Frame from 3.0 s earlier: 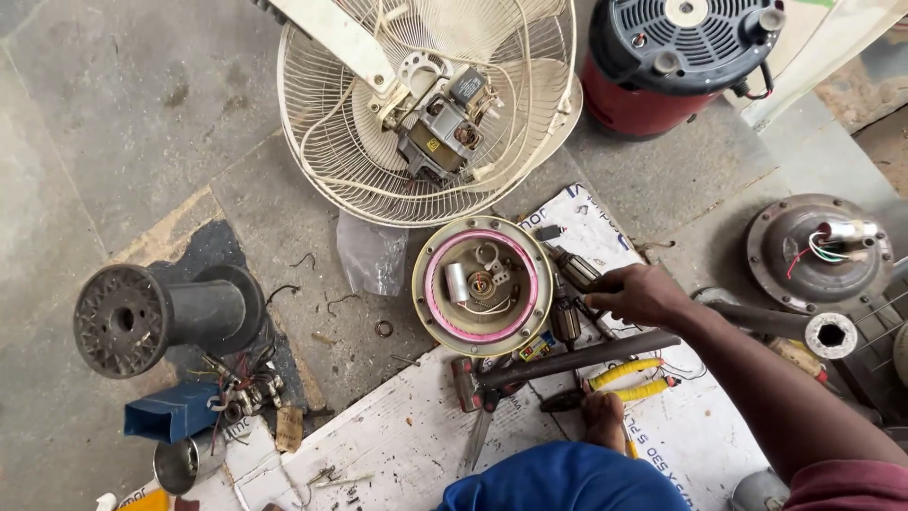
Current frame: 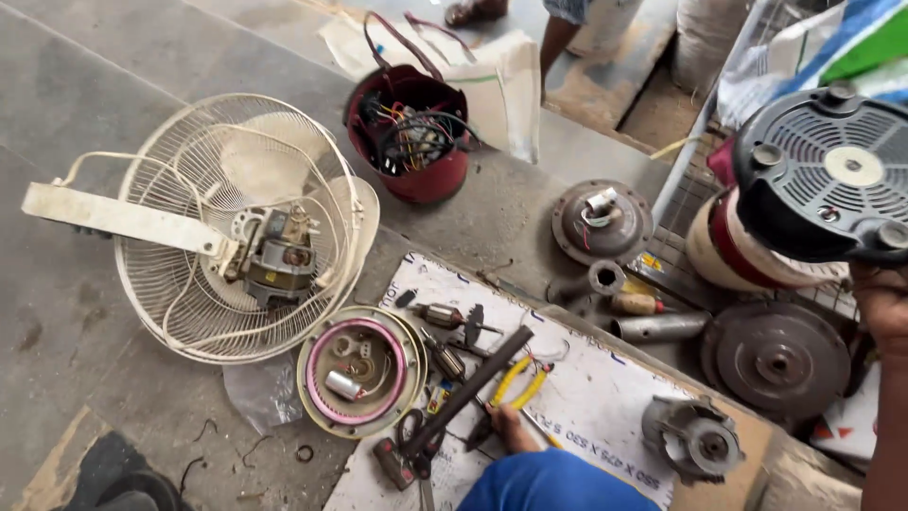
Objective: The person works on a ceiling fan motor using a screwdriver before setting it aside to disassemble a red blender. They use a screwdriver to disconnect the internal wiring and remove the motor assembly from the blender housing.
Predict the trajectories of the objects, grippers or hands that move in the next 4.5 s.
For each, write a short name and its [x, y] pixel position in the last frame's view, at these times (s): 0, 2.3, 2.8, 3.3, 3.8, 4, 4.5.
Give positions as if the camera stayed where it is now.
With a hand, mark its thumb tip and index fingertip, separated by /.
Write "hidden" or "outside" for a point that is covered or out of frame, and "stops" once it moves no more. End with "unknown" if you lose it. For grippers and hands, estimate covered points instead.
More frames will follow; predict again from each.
red blender housing: [409, 135] [431, 126] [467, 125] outside outside outside outside
black vented blender base cover: [837, 173] [506, 219] stops
right hand: outside/[902, 225] [464, 180]/[463, 175] [522, 190]/[528, 149] [358, 492]/[316, 458] outside outside outside

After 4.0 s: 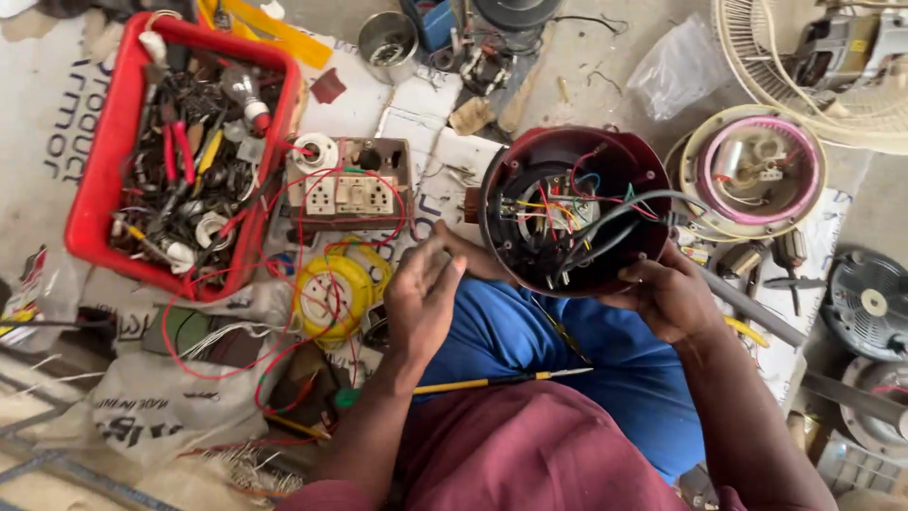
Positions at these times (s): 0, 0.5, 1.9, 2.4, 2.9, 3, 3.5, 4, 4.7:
red blender housing: [575, 210] [567, 216] [553, 223] [577, 223] [584, 215] [581, 211] [582, 202] [581, 201] [598, 210]
left hand: [459, 260]/[441, 238] [584, 280]/[564, 247] [472, 181]/[454, 193] [494, 187]/[491, 219] [519, 220]/[503, 226] [520, 228]/[485, 227] [521, 231]/[447, 229] [532, 222]/[455, 218] [513, 245]/[516, 240]
right hand: [627, 268]/[622, 230] [664, 295]/[654, 292] [686, 332]/[682, 330] unknown

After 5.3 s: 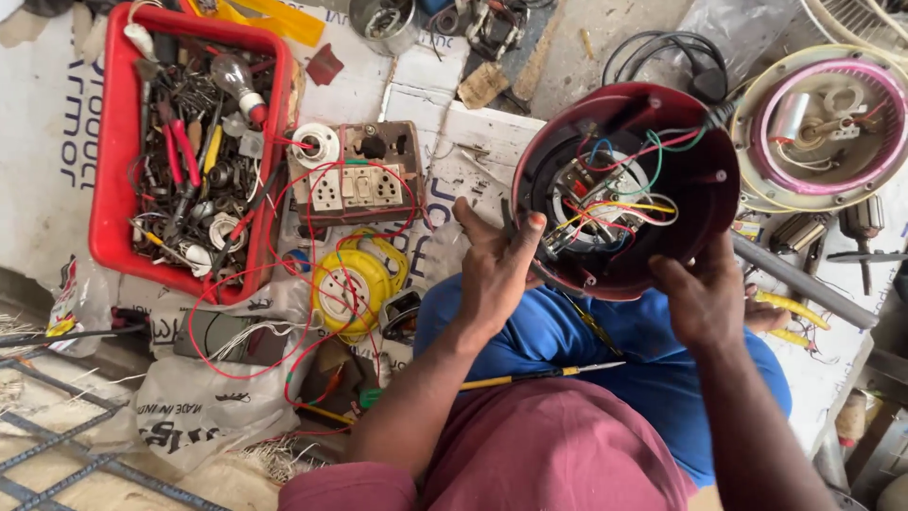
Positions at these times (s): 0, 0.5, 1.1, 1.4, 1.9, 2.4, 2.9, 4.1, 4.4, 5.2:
red blender housing: [624, 189] [611, 185] [616, 194] [629, 194] [614, 193] [620, 200] stops
left hand: [540, 226]/[540, 222] [547, 238]/[541, 229] [548, 250]/[508, 202] [547, 247]/[528, 204] [553, 269]/[525, 235] [552, 271]/[528, 238] [549, 269]/[525, 238] [543, 266]/[519, 231] [540, 225]/[529, 203] [570, 227]/[579, 212]
right hand: [655, 260]/[679, 218] [648, 254]/[668, 206] [584, 311]/[610, 282] [613, 312]/[629, 289] [635, 307]/[645, 273] [583, 328]/[585, 318] [578, 337]/[580, 323] [586, 337]/[594, 331] [580, 351]/[591, 342] [590, 365]/[593, 342]

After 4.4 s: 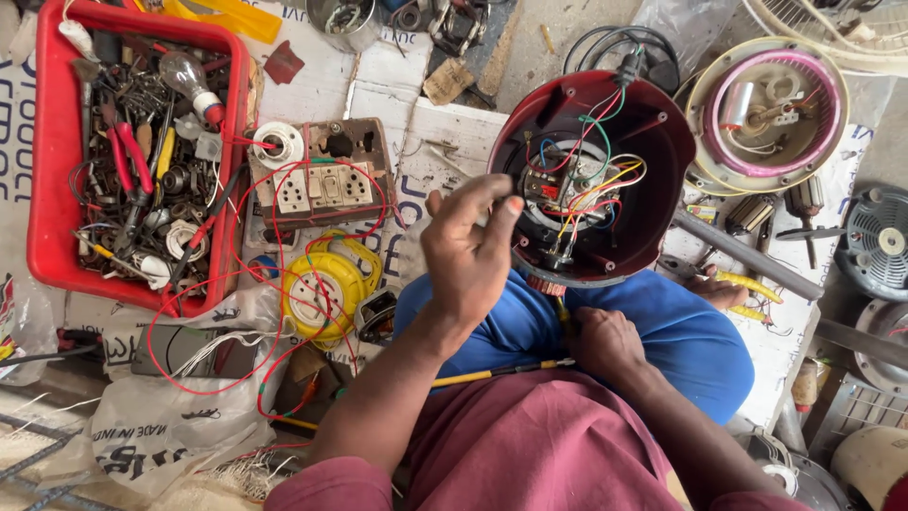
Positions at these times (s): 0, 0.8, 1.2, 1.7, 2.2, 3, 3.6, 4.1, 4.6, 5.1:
red blender housing: [590, 179] [594, 178] [598, 182] [617, 196] [617, 196] [617, 196] [617, 196] [617, 196] [617, 196] [618, 216]
long yellow and black screwdriver shaft: [505, 370] [505, 370] [505, 370] [600, 364] [820, 328] outside [769, 341] [754, 339] [749, 335] [698, 338]
green screwdriver handle: hidden hidden hidden [462, 360] [596, 349] [524, 319] [556, 323] [558, 320] [546, 308] [546, 308]
left hand: [518, 200]/[505, 179] [548, 204]/[555, 188] [555, 205]/[560, 184] [496, 382]/[507, 347] [623, 381]/[637, 334] [540, 344]/[544, 310] [558, 333]/[568, 316] [552, 321]/[554, 304] [480, 252]/[484, 239] [582, 270]/[581, 252]
right hand: [565, 332]/[576, 322] [577, 343]/[578, 320] [577, 377]/[564, 359] [735, 387]/[730, 376] [770, 382]/[757, 334] [894, 415]/[897, 379] [805, 408]/[808, 375] [801, 397]/[798, 363] [804, 395]/[800, 365] [750, 374]/[750, 353]

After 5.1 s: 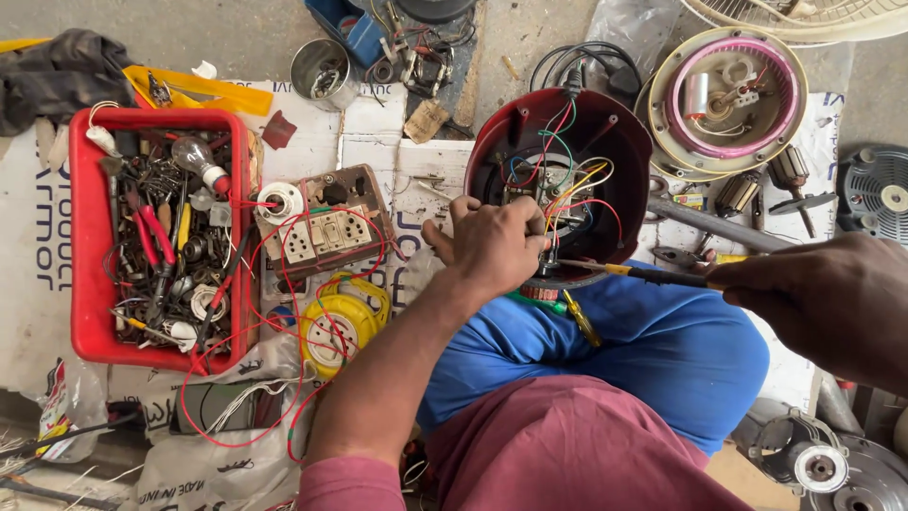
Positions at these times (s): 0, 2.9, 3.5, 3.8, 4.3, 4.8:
red blender housing: [559, 187] [504, 176] [545, 182] [544, 181] [540, 171] [539, 175]
long yellow and black screwdriver shaft: [660, 277] [703, 320] [716, 332] [705, 299] [660, 252] [645, 239]
left hand: [543, 245]/[538, 229] [491, 244]/[492, 236] [561, 237]/[560, 225] [564, 231]/[567, 222] [555, 227]/[563, 219] [552, 234]/[562, 225]
right hand: [716, 298]/[713, 280] [795, 371]/[761, 353] [751, 362]/[738, 341] [756, 316]/[741, 292] [688, 251]/[670, 233] [670, 222]/[651, 230]

